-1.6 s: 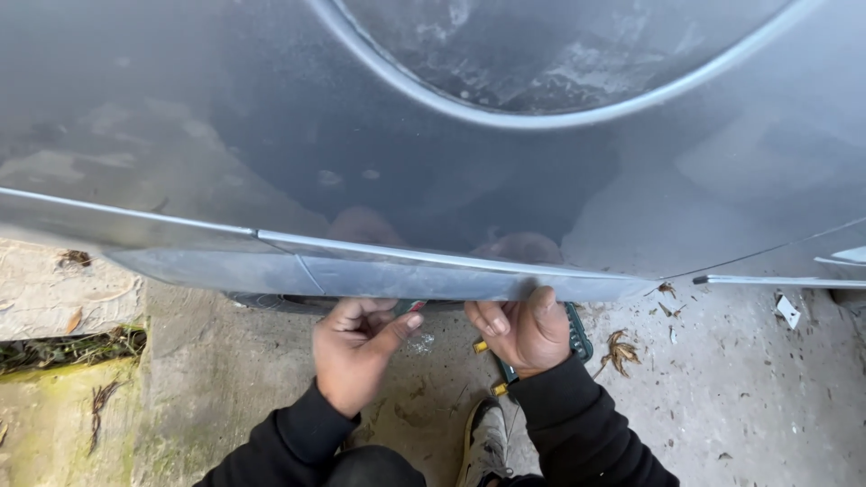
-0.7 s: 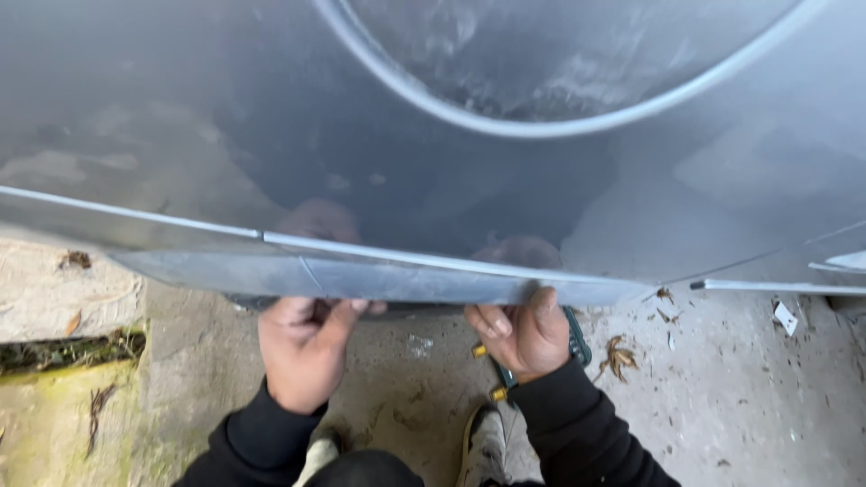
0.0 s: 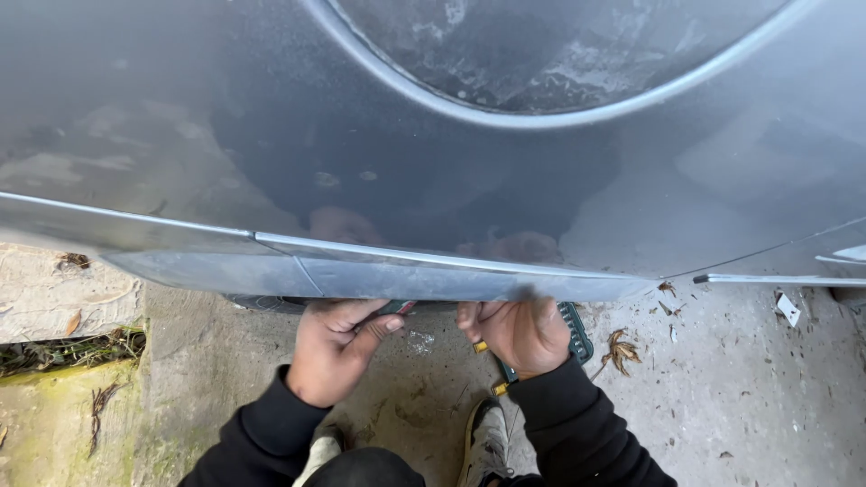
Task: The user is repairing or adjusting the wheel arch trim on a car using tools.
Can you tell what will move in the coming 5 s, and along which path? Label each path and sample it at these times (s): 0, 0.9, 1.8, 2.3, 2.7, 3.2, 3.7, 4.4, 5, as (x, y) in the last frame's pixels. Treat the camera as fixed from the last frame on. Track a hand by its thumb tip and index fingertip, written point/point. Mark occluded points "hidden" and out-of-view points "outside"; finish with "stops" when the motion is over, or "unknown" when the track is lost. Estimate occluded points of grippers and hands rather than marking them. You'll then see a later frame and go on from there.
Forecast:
ratchet wrench with green and red handle: (396, 307) hidden hidden hidden hidden hidden hidden (424, 315) (411, 314)
left hand: (397, 324)/(404, 300) (349, 270)/(359, 264) (327, 277)/(322, 269) (308, 285)/(324, 251) (358, 315)/(340, 307) (345, 313)/(331, 309) (335, 288)/(328, 280) (418, 342)/(406, 321) (348, 293)/(346, 289)
right hand: (558, 298)/(490, 273) (545, 289)/(498, 268) (548, 288)/(507, 266) (549, 293)/(503, 268) (549, 294)/(502, 273) (550, 297)/(501, 279) (554, 292)/(507, 271) (546, 289)/(485, 281) (547, 290)/(497, 273)

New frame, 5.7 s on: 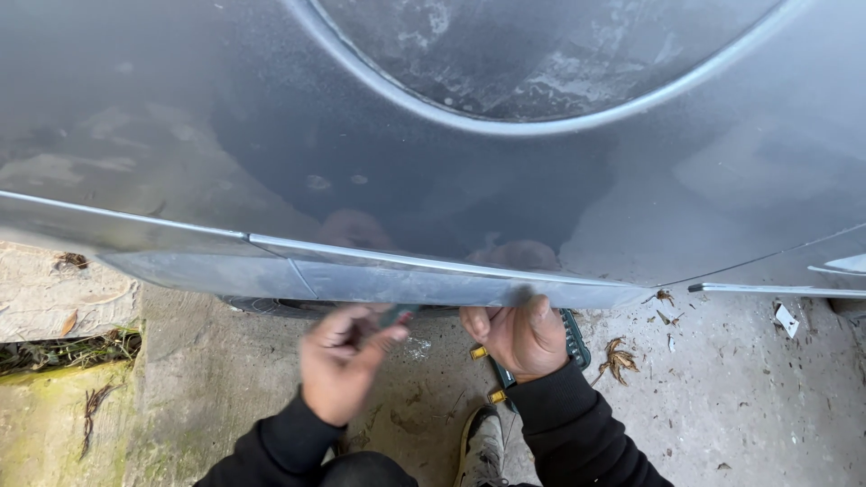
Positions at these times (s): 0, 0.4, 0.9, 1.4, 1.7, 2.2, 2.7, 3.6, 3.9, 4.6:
ratchet wrench with green and red handle: (398, 315) hidden hidden hidden hidden hidden hidden (417, 351) (406, 397) (412, 367)
left hand: (396, 333)/(389, 318) (349, 289)/(348, 271) (349, 294)/(347, 271) (314, 285)/(311, 277) (311, 310)/(315, 275) (325, 317)/(319, 280) (339, 286)/(339, 274) (382, 399)/(383, 390) (370, 361)/(351, 319) (347, 333)/(357, 363)
right hand: (546, 297)/(488, 288) (550, 305)/(485, 282) (547, 302)/(490, 287) (533, 291)/(500, 273) (536, 292)/(501, 272) (540, 292)/(493, 275) (550, 298)/(490, 271) (433, 337)/(410, 335) (404, 395)/(403, 410) (401, 385)/(399, 367)

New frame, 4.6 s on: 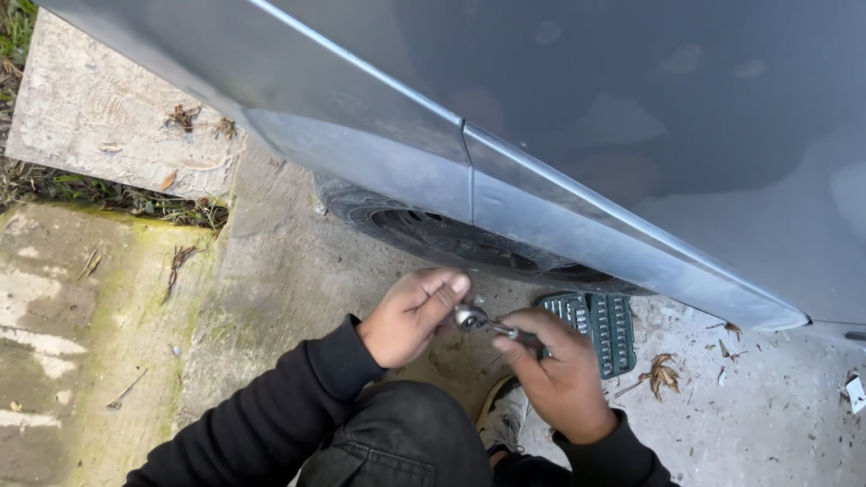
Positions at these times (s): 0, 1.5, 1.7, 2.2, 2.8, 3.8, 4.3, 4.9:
ratchet wrench with green and red handle: (514, 334) (444, 252) (489, 260) (489, 264) (485, 258) hidden hidden hidden
left hand: (463, 282)/(459, 313) (472, 264)/(433, 288) (525, 278)/(530, 261) (520, 277)/(524, 259) (520, 269)/(526, 259) (460, 229)/(455, 214) (459, 238)/(457, 210) (461, 252)/(458, 236)
right hand: (496, 348)/(498, 330) (725, 336)/(647, 275) (730, 326)/(639, 273) (688, 316)/(622, 278) (715, 319)/(634, 263) (698, 311)/(635, 273) (714, 309)/(651, 261) (710, 304)/(649, 255)

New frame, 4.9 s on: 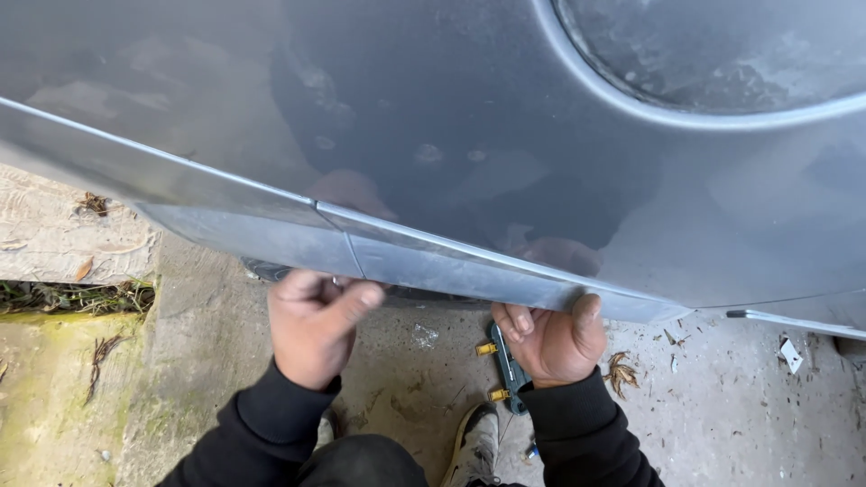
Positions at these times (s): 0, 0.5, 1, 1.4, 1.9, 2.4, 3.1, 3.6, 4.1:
left hand: (371, 293)/(365, 277) (375, 290)/(366, 253) (376, 272)/(369, 260) (377, 262)/(376, 251) (372, 259)/(366, 240) (363, 253)/(361, 240) (373, 253)/(365, 230) (373, 241)/(365, 227) (395, 291)/(383, 286)
right hand: (604, 300)/(547, 264) (607, 297)/(545, 264) (617, 303)/(551, 267) (606, 303)/(545, 270) (568, 303)/(526, 273) (592, 296)/(537, 276) (593, 302)/(526, 268) (615, 311)/(539, 285) (605, 321)/(547, 273)

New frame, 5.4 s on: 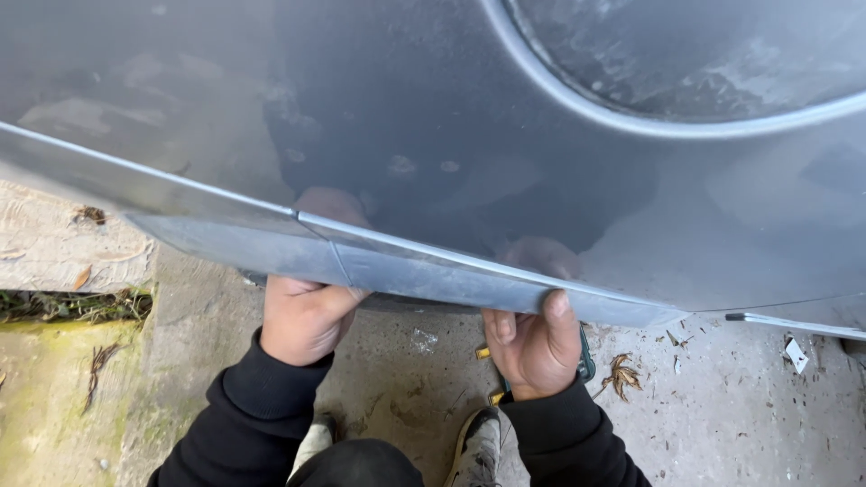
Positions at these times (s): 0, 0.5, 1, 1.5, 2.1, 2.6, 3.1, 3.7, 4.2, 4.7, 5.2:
left hand: (368, 282)/(368, 256) (380, 302)/(361, 305) (355, 310)/(369, 268) (381, 295)/(369, 284) (353, 323)/(360, 257) (398, 316)/(385, 312) (370, 285)/(376, 287) (352, 308)/(363, 267) (395, 304)/(386, 290) (381, 295)/(380, 268) (427, 331)/(416, 323)
right hand: (564, 298)/(543, 275) (551, 304)/(529, 286) (556, 312)/(534, 284) (555, 314)/(536, 304) (555, 310)/(515, 280) (554, 309)/(518, 283) (549, 311)/(527, 281) (540, 313)/(514, 282) (550, 312)/(514, 287) (556, 323)/(505, 296) (551, 327)/(503, 293)

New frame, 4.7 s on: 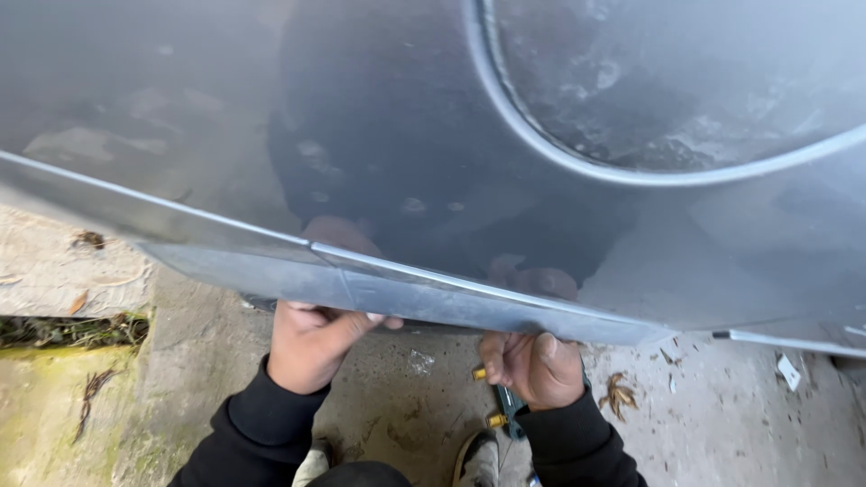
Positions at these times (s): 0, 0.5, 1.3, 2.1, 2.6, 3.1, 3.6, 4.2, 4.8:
ratchet wrench with green and red handle: hidden (436, 325) (459, 333) hidden hidden hidden (428, 326) hidden hidden
left hand: (380, 307)/(378, 281) (426, 342)/(414, 334) (453, 356)/(435, 353) (397, 324)/(386, 331) (383, 303)/(378, 287) (363, 295)/(366, 288) (422, 338)/(413, 331) (368, 305)/(365, 287) (351, 289)/(356, 285)
right hand: (549, 331)/(500, 305) (545, 334)/(498, 303) (548, 338)/(502, 299) (547, 338)/(503, 303) (532, 336)/(493, 299) (549, 340)/(509, 300) (538, 350)/(499, 307) (531, 346)/(494, 306) (539, 349)/(502, 310)

